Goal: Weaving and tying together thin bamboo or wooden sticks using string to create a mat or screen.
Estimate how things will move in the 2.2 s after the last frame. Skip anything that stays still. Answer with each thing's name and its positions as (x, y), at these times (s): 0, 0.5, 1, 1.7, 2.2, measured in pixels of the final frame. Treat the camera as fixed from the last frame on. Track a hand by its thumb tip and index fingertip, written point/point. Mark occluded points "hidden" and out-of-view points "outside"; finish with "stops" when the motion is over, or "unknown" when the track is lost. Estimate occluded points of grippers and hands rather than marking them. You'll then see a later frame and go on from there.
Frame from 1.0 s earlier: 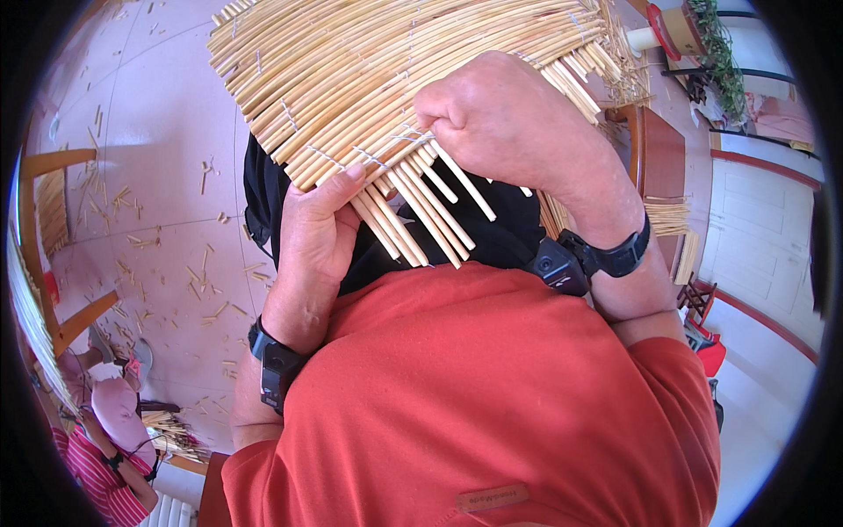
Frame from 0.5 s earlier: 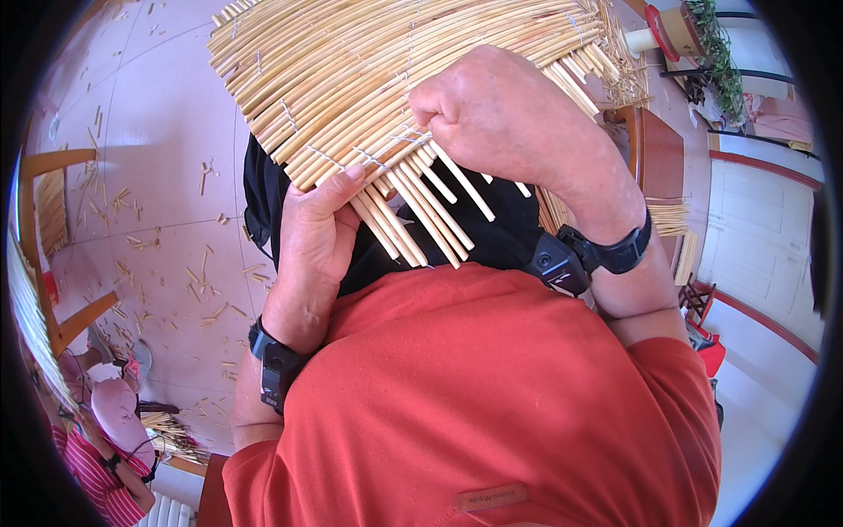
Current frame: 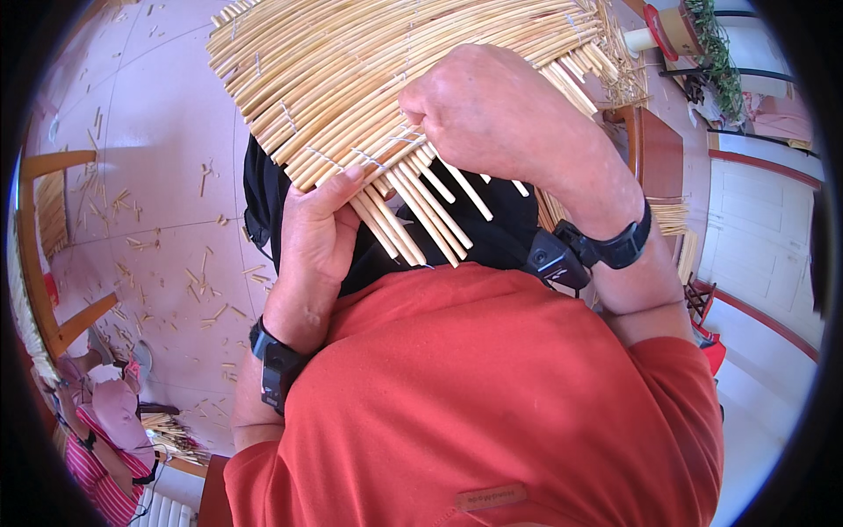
woven bamboo stick mat: (391, 74) (390, 75) (389, 75) (393, 72) (371, 47)
left hand: (358, 166)/(352, 136) (358, 166)/(351, 134) (356, 166)/(350, 134) (364, 166)/(357, 131) (339, 156)/(351, 136)
right hand: (433, 110)/(438, 114) (433, 110)/(441, 115) (429, 112)/(437, 117) (433, 131)/(428, 126) (418, 130)/(413, 122)

